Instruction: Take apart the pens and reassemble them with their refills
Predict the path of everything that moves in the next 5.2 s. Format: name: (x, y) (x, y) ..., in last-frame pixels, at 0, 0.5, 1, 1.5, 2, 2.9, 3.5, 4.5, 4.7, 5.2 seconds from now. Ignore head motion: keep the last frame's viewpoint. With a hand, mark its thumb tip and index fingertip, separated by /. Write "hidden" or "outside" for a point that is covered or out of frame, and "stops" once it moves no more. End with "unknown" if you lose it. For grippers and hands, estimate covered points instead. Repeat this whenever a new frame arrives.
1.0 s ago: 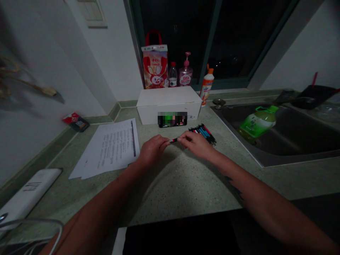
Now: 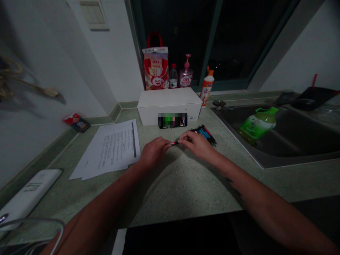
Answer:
left hand: (170, 146)/(171, 147) (170, 146)/(171, 147) (169, 143)/(171, 142) (171, 146)/(174, 144) (171, 145)/(173, 143) (170, 145)/(172, 143) (171, 145)/(174, 143) (167, 145)/(170, 144) (167, 146)/(170, 145) (166, 142)/(169, 139)
right hand: (179, 140)/(180, 144) (179, 141)/(181, 146) (179, 139)/(177, 139) (180, 137)/(176, 139) (180, 140)/(178, 139) (180, 138)/(179, 137) (178, 141)/(176, 141) (183, 143)/(181, 144) (182, 149)/(178, 148) (178, 143)/(172, 134)

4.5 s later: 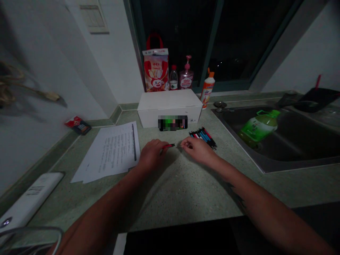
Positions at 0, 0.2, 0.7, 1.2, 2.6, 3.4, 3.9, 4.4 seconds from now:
red pen with black grip: (166, 147) (166, 147) (167, 143) (167, 144) (164, 146) (139, 109) (141, 89) (147, 88)
small metal pen part: (180, 145) (179, 152) hidden hidden (176, 153) stops
white cardboard box with lid: (170, 108) (170, 108) (170, 108) (170, 108) (170, 107) (168, 103) stops
left hand: (168, 148)/(170, 147) (167, 149)/(170, 148) (166, 146)/(169, 143) (167, 146)/(169, 143) (164, 147)/(167, 146) (138, 101)/(140, 102) (141, 82)/(142, 83) (150, 88)/(151, 86)
right hand: (183, 147)/(181, 147) (182, 152)/(179, 151) (178, 147)/(172, 138) (177, 149)/(172, 134) (202, 106)/(201, 104) (206, 89)/(207, 87) (177, 100)/(174, 100) (174, 104)/(174, 104)

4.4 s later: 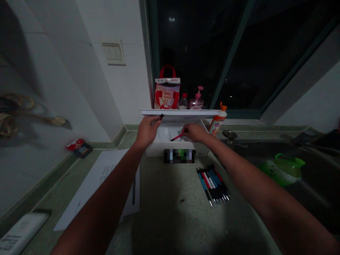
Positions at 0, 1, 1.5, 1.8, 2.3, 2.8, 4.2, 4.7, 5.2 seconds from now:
red pen with black grip: (178, 136) (199, 147) (200, 154) (200, 162) (185, 179) (173, 197) (175, 202) stops
left hand: (160, 121)/(160, 119) (175, 138)/(176, 136) (174, 139)/(176, 136) (171, 146)/(174, 141) (184, 180)/(187, 175) (171, 199)/(174, 195) (173, 201)/(177, 197) (175, 204)/(179, 201) (174, 203)/(178, 200)
right hand: (183, 135)/(182, 134) (201, 148)/(198, 144) (202, 154)/(202, 150) (206, 161)/(207, 158) (194, 179)/(194, 173) (184, 201)/(184, 201) (186, 200)/(184, 197) (187, 202)/(188, 203) (187, 200)/(191, 209)

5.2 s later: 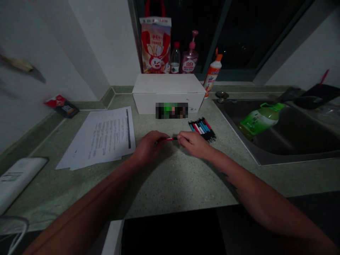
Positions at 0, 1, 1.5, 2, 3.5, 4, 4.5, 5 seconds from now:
small metal pen part: (178, 138) (176, 138) (176, 138) (177, 137) (169, 132) (168, 132) (166, 126) hidden
left hand: (166, 141)/(170, 140) (165, 141)/(170, 139) (163, 141)/(168, 139) (165, 140)/(170, 139) (166, 142)/(169, 128) (168, 143)/(169, 132) (168, 141)/(163, 121) (167, 139)/(165, 126)
right hand: (178, 138)/(181, 145) (177, 137)/(180, 144) (177, 139)/(178, 144) (178, 137)/(180, 142) (172, 141)/(169, 139) (172, 142)/(168, 140) stops

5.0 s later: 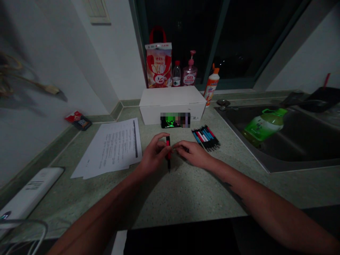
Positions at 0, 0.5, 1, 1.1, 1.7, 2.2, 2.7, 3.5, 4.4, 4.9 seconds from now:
red pen with black grip: (168, 152) (167, 151) (167, 149) (167, 148) (172, 147) (181, 140) (178, 144) (168, 140) (164, 146) (172, 148)
left hand: (172, 147)/(169, 135) (170, 145)/(166, 133) (169, 142)/(165, 130) (169, 142)/(163, 129) (173, 144)/(168, 134) (176, 149)/(176, 145) (174, 151)/(176, 147) (164, 146)/(165, 143) (163, 153)/(164, 144) (170, 152)/(168, 146)
right hand: (177, 150)/(173, 150) (177, 150)/(173, 149) (175, 150)/(173, 151) (174, 151)/(173, 153) (172, 154)/(175, 154) (175, 145)/(179, 144) (179, 141)/(180, 140) (194, 135)/(205, 124) (202, 141)/(205, 135) (204, 139)/(207, 135)

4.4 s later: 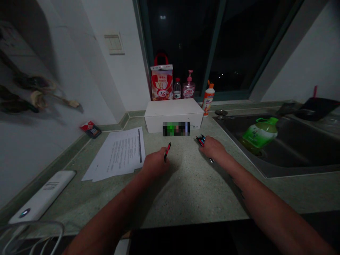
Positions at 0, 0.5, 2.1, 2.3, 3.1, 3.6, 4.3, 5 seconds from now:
red pen with black grip: (167, 152) (174, 153) hidden hidden (175, 159) (174, 159) (176, 158) (175, 146)
bunch of colored pens: (205, 147) (208, 145) (163, 148) (162, 149) (162, 155) (137, 145) (135, 148) (132, 151)
left hand: (166, 159)/(167, 150) (172, 157)/(170, 152) (160, 141)/(162, 144) (160, 140)/(160, 143) (173, 141)/(168, 143) (149, 140)/(145, 140) (147, 146)/(138, 143) (171, 150)/(173, 143)
right hand: (202, 148)/(205, 142) (204, 146)/(207, 142) (160, 152)/(158, 140) (159, 151)/(157, 140) (181, 159)/(183, 161) (177, 156)/(171, 153) (181, 157)/(180, 158) (180, 146)/(174, 147)

